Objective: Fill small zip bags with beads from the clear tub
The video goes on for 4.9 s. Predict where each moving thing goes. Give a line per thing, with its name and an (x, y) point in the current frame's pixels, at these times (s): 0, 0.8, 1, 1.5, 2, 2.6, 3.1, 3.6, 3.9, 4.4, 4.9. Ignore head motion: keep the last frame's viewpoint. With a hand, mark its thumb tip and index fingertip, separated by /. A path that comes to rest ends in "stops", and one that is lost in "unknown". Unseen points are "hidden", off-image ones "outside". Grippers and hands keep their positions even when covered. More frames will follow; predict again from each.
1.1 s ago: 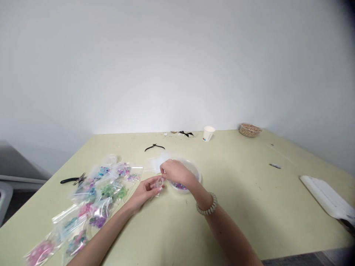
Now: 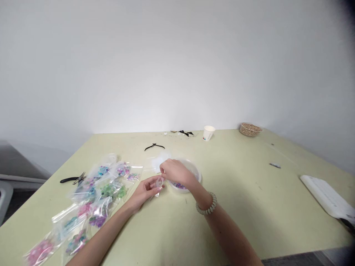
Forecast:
small clear zip bag with pastel beads: (159, 185) (159, 186) (158, 186) (158, 186) (158, 186) (158, 186) (157, 188) (156, 188) (158, 185) (154, 186) (152, 186)
left hand: (162, 188)/(165, 177) (163, 187)/(166, 176) (163, 187)/(166, 176) (162, 186)/(166, 176) (162, 186)/(166, 176) (161, 184)/(165, 177) (160, 180)/(165, 176) (160, 181)/(165, 177) (160, 183)/(164, 177) (157, 180)/(162, 175) (154, 179)/(162, 174)
right hand: (165, 173)/(164, 175) (165, 174)/(164, 175) (165, 174)/(164, 175) (164, 174)/(163, 175) (165, 173)/(163, 175) (163, 175)/(163, 174) (161, 176)/(162, 173) (162, 175)/(162, 174) (161, 175)/(163, 174) (158, 174)/(160, 174) (156, 174)/(158, 173)

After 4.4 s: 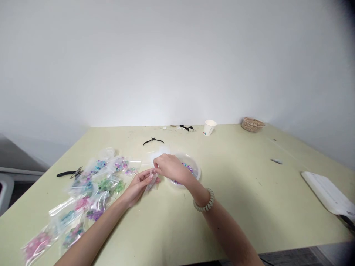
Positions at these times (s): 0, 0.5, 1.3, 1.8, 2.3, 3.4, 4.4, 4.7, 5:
small clear zip bag with pastel beads: (152, 181) (149, 181) (146, 177) (144, 178) (142, 179) (143, 180) (151, 180) (149, 181) (145, 178)
left hand: (154, 175)/(160, 170) (151, 175)/(159, 170) (147, 174)/(154, 167) (143, 171)/(153, 167) (143, 173)/(154, 171) (143, 168)/(152, 172) (151, 170)/(157, 173) (151, 171)/(157, 174) (145, 167)/(151, 167)
right hand: (156, 169)/(158, 169) (153, 169)/(156, 169) (152, 166)/(156, 170) (153, 162)/(151, 164) (145, 167)/(148, 169) (143, 170)/(153, 172) (152, 168)/(155, 170) (151, 170)/(156, 172) (149, 170)/(149, 166)

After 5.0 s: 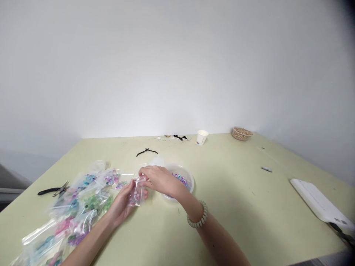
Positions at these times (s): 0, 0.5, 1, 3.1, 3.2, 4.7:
left hand: (138, 180)/(144, 180) (130, 178)/(145, 179) (135, 181)/(146, 176) (147, 198)/(151, 187) (147, 197)/(150, 187) (128, 188)/(142, 176)
right hand: (141, 184)/(142, 179) (142, 185)/(143, 181) (137, 195)/(135, 185) (162, 186)/(159, 187) (163, 185)/(160, 186) (160, 172)/(157, 173)

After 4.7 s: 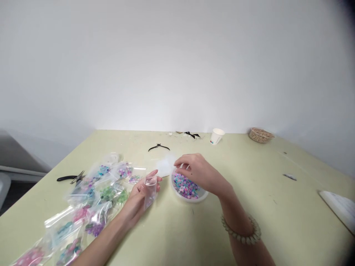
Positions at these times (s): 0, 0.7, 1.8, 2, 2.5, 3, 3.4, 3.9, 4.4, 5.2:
small clear zip bag with pastel beads: (150, 191) (152, 186) (156, 192) (154, 190) (153, 189) (156, 195) (156, 186) (159, 182) (163, 188) (166, 197)
left hand: (146, 184)/(157, 172) (151, 176)/(160, 173) (154, 184)/(163, 176) (151, 177)/(162, 174) (149, 174)/(159, 172) (157, 189)/(164, 190) (156, 180)/(161, 174) (164, 177)/(163, 168) (170, 189)/(164, 171) (164, 193)/(167, 176)
right hand: (178, 170)/(174, 171) (184, 177)/(181, 175) (171, 168)/(170, 170) (182, 169)/(181, 170) (183, 171)/(181, 172) (155, 188)/(154, 193) (172, 172)/(170, 175) outside/(130, 265) outside/(169, 264) (185, 175)/(181, 173)

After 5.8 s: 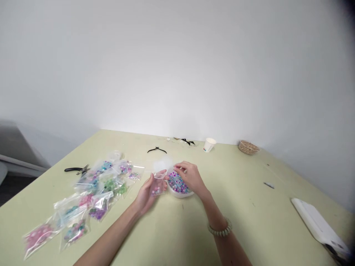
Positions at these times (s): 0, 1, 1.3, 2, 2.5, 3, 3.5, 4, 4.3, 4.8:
small clear zip bag with pastel beads: (159, 184) (159, 182) (161, 186) (166, 187) (169, 195) (166, 196) (169, 197) (170, 193) (169, 192) (169, 197)
small pink bead: (174, 167) (176, 176) (176, 174) stops
left hand: (155, 171)/(166, 171) (157, 172)/(164, 169) (163, 177)/(163, 167) (165, 181)/(171, 177) (166, 180)/(183, 188) (157, 176)/(181, 187) (158, 176)/(183, 188) (172, 190)/(180, 186) (170, 189)/(179, 185) (166, 180)/(183, 195)
right hand: (175, 169)/(172, 170) (177, 176)/(175, 178) (177, 175)/(175, 176) stops

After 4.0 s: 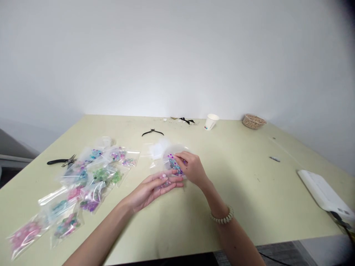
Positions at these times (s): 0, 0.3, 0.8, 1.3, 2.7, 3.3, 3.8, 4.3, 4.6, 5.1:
left hand: (168, 177)/(177, 171) (166, 175)/(176, 170) (160, 167)/(181, 181) (153, 161)/(177, 176) (161, 167)/(180, 174) (164, 169)/(177, 172) (163, 170)/(177, 173) (161, 168)/(175, 173) (164, 173)/(176, 177) (148, 163)/(176, 171)

